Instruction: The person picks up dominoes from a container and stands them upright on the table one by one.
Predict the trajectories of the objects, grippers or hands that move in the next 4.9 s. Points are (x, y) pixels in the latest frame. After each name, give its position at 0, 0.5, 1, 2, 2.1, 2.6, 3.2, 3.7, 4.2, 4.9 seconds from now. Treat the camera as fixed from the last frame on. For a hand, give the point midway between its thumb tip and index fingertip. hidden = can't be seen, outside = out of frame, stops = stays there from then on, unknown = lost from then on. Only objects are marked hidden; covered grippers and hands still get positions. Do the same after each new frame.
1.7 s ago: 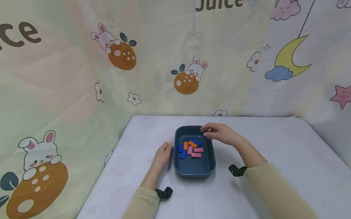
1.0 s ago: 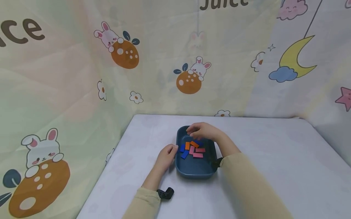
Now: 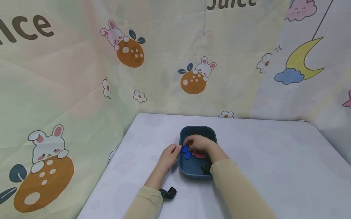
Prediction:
blue domino: (185, 148) (186, 149) (186, 148) (199, 129) (208, 128) (231, 142) (233, 148) stops
right hand: (187, 148) (189, 147) (188, 149) (200, 131) (209, 130) (232, 142) (236, 147) (236, 148) (235, 146) (220, 136)

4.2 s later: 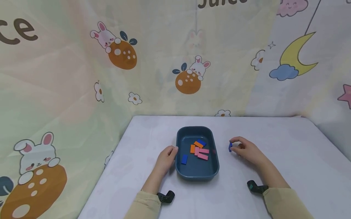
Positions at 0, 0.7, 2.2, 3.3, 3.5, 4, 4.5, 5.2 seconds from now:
blue domino: (184, 159) (184, 159) (183, 158) (183, 158) (183, 158) (187, 144) (209, 135) (238, 142)
right hand: (232, 145) (216, 136) (184, 158) (185, 159) (185, 158) (188, 145) (211, 137) (240, 142)

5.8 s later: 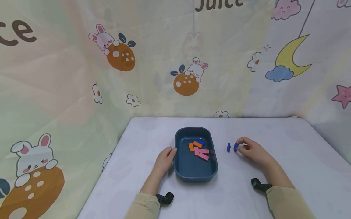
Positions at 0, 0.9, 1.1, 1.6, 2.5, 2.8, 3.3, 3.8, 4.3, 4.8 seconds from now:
right hand: (239, 147) (239, 147) (238, 146) (234, 137) (196, 133) (188, 136) (189, 145) (188, 140) (189, 141) (189, 145)

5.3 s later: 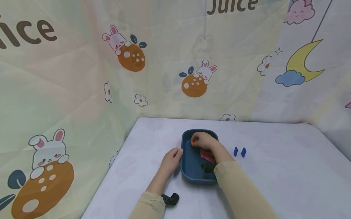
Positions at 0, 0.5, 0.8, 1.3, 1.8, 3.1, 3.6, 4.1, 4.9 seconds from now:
orange domino: (193, 143) (195, 140) (203, 137) (233, 139) (251, 145) (254, 153) stops
right hand: (193, 144) (197, 139) (205, 137) (236, 139) (256, 146) (256, 153) (257, 151) (236, 137) (200, 144)

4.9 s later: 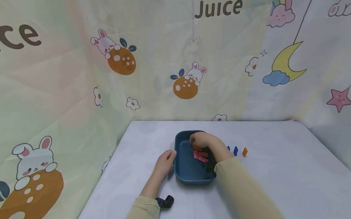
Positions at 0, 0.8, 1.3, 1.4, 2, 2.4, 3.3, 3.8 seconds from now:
blue domino: hidden (189, 148) (188, 148) (188, 148) (187, 148) (184, 144) (193, 137) (219, 136)
right hand: (193, 145) (190, 144) (186, 149) (186, 150) (188, 149) (186, 146) (194, 137) (222, 136)

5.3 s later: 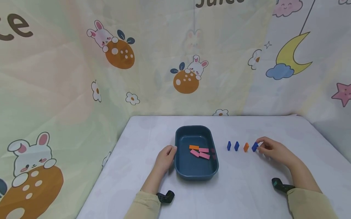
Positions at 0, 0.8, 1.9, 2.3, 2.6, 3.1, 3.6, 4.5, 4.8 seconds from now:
right hand: (258, 147) (258, 147) (220, 132) (197, 136) (188, 142) (190, 148) (190, 149) (189, 144) (189, 139)

